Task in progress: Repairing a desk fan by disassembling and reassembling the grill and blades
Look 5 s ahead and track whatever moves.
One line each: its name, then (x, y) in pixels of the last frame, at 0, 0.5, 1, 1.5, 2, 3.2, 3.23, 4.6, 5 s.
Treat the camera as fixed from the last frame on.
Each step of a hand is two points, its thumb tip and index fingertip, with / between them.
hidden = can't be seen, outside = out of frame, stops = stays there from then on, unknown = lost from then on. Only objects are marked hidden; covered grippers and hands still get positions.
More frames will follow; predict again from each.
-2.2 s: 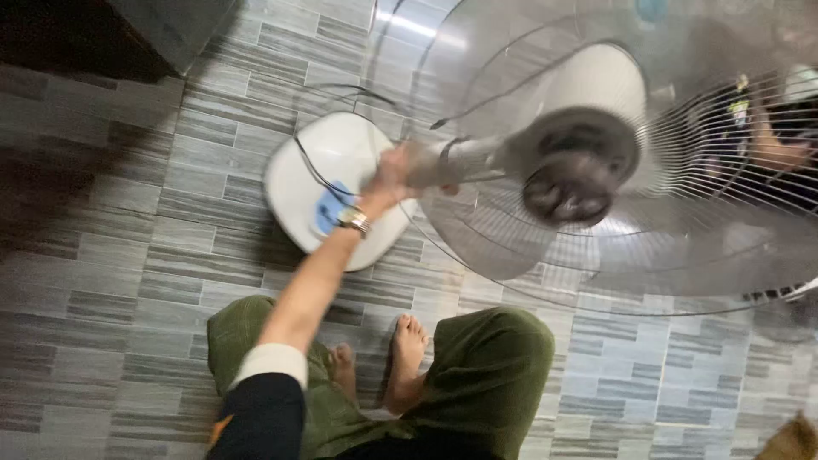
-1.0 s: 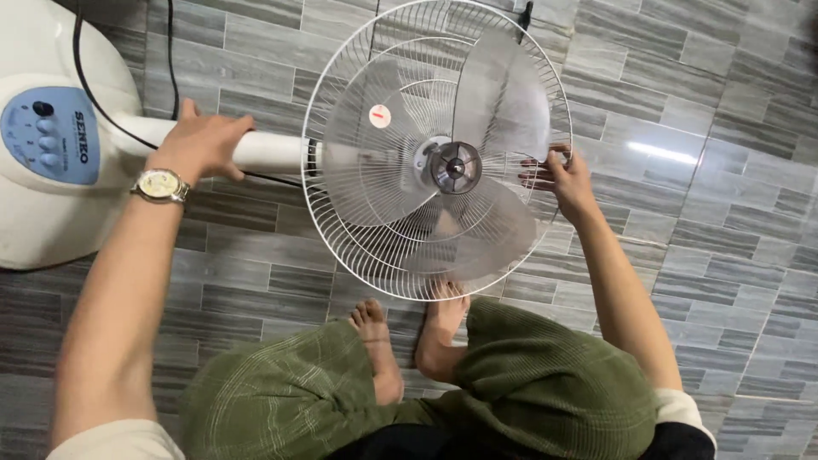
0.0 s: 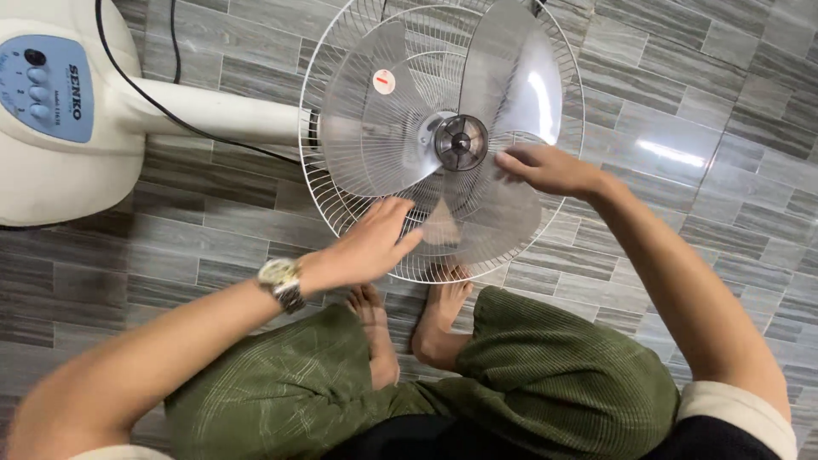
translucent grey three-blade fan propeller: (460, 142) (465, 134) (462, 163) (469, 158) (472, 159) (468, 168) (465, 174) (461, 170) (462, 168)
left hand: (420, 229)/(410, 207) (466, 149)/(452, 143) (464, 157)/(437, 170) (450, 158)/(429, 127) (467, 190)/(447, 175) (483, 157)/(462, 147) (480, 162)/(460, 153) (479, 181)/(472, 134) (476, 169)/(475, 130)
right hand: (486, 158)/(498, 166) (501, 137)/(484, 147) (499, 135)/(514, 126) (496, 147)/(488, 153) (497, 163)/(499, 161) (481, 184)/(485, 203) (482, 186)/(482, 201) (461, 212)/(444, 109) (478, 215)/(435, 105)

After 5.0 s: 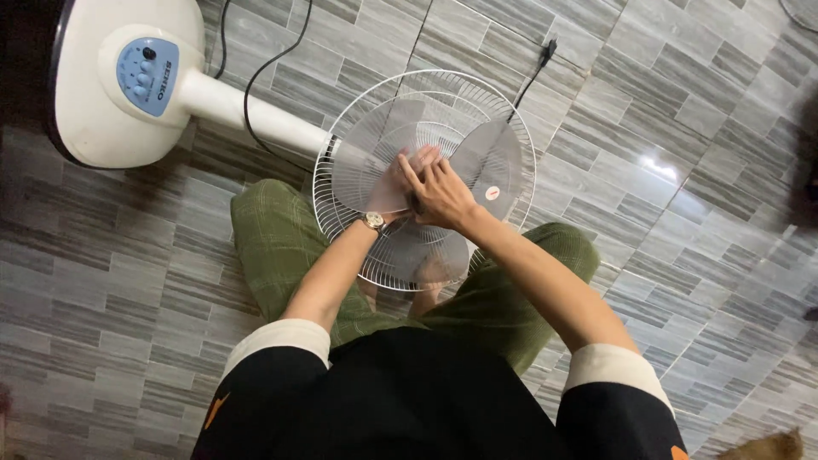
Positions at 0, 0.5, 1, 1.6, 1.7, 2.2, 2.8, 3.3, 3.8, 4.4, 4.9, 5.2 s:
translucent grey three-blade fan propeller: (422, 187) (420, 190) (424, 191) (426, 192) stops
left hand: (426, 191)/(431, 166) (421, 181)/(431, 164) (430, 179)/(443, 160) (424, 178)/(438, 159) (423, 182)/(436, 162) (432, 185)/(442, 164) (422, 166)/(439, 151) (436, 178)/(448, 156) (428, 175)/(449, 158) stops
right hand: (419, 221)/(398, 154) (414, 200)/(399, 156) (421, 216)/(415, 178) (417, 215)/(436, 154) (426, 203)/(440, 167) (423, 199)/(434, 186) (432, 196)/(441, 170) (429, 231)/(456, 189) (411, 223)/(438, 177) (411, 210)/(437, 166) (417, 214)/(435, 174) (418, 213)/(432, 172)

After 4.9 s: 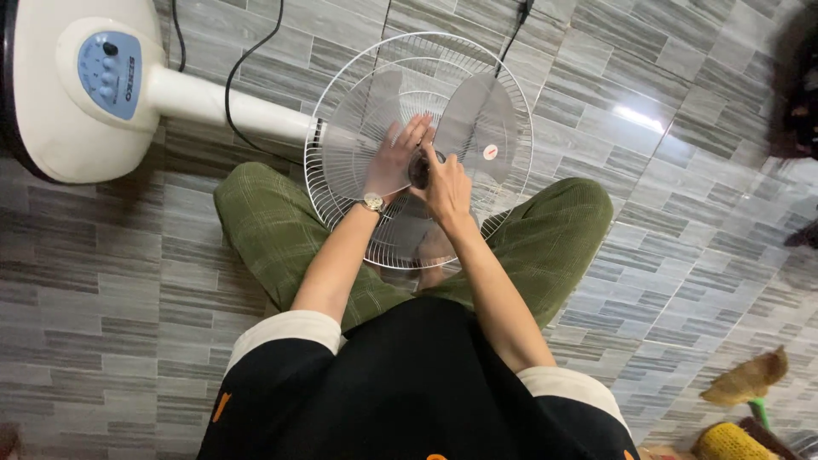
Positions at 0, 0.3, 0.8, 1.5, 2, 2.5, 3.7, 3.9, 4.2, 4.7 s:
right hand: (411, 188)/(426, 144) (412, 188)/(422, 142) (413, 191)/(419, 145) (409, 181)/(432, 141) (410, 184)/(429, 142) (409, 181)/(428, 142) (407, 177)/(429, 130) stops

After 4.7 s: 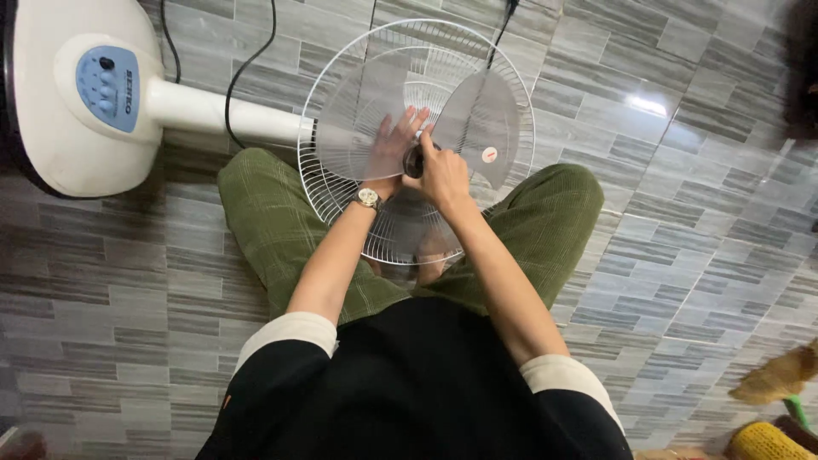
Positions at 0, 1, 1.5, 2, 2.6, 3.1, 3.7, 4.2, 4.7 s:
translucent grey three-blade fan propeller: (422, 161) (419, 160) (416, 158) (417, 163) (416, 153) (394, 130) (396, 178) stops
left hand: (421, 143)/(436, 120) (421, 142)/(436, 121) (419, 140)/(435, 118) (418, 140)/(433, 119) (412, 147)/(428, 116) (420, 139)/(425, 102) (390, 140)/(379, 130) (254, 251)/(232, 219) (249, 289)/(245, 264)
right hand: (403, 177)/(427, 128) (406, 180)/(421, 132) (398, 172)/(424, 122) (402, 178)/(423, 131) (402, 176)/(420, 126) (405, 159)/(416, 113) (430, 127)/(442, 70) (570, 175)/(577, 176) (479, 230)/(490, 211)

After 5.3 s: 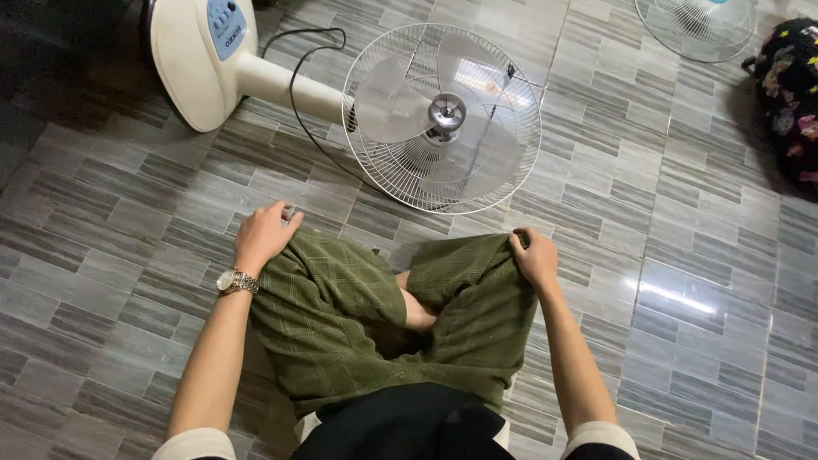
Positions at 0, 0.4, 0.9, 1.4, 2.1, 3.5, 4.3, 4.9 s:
white pedestal fan with wire rear grill: (353, 112) (353, 112) (364, 148) (375, 169) (372, 188) stops
translucent grey three-blade fan propeller: (446, 111) (446, 111) (449, 169) (440, 214) (441, 232) (447, 230) (451, 227) (444, 227)
left hand: (300, 216)/(289, 212) (386, 202)/(372, 201) (381, 239)/(375, 228) (413, 249)/(397, 241) (444, 234)/(429, 218) (452, 237)/(453, 219) (436, 263)/(429, 228) (447, 250)/(432, 211)
right hand: (510, 236)/(515, 232) (533, 200)/(519, 208) (492, 257)/(493, 258) (513, 241)/(505, 244) (453, 259)/(457, 238) (442, 265)/(441, 219) (447, 258)/(450, 205) (440, 252)/(434, 209)

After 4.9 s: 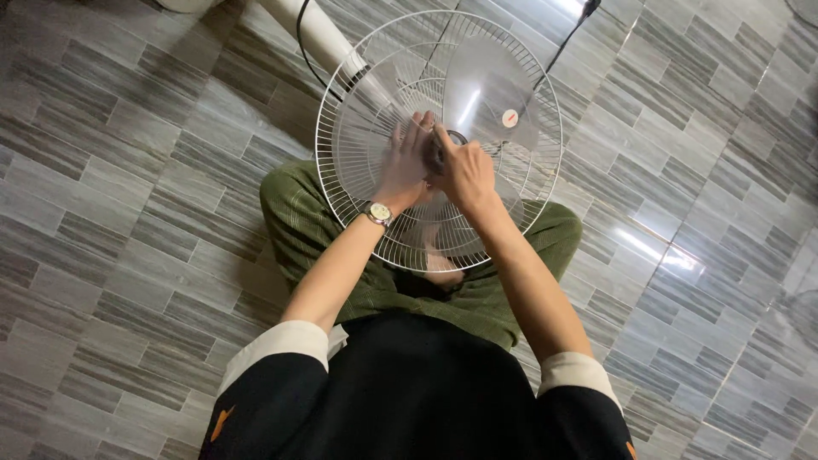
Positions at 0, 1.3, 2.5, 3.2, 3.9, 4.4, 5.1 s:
white pedestal fan with wire rear grill: (358, 75) (358, 75) (358, 75) (358, 75) (368, 82) (373, 58) (375, 56)
left hand: (441, 178)/(436, 123) (457, 166)/(449, 124) (438, 162)/(442, 122) (433, 168)/(440, 122) (427, 156)/(441, 119) (442, 139)/(449, 110) (434, 135)/(456, 107)
right hand: (432, 178)/(438, 122) (435, 167)/(440, 121) (434, 172)/(443, 126) (435, 172)/(443, 130) (419, 184)/(437, 147) (420, 165)/(437, 122) (419, 169)/(440, 130)

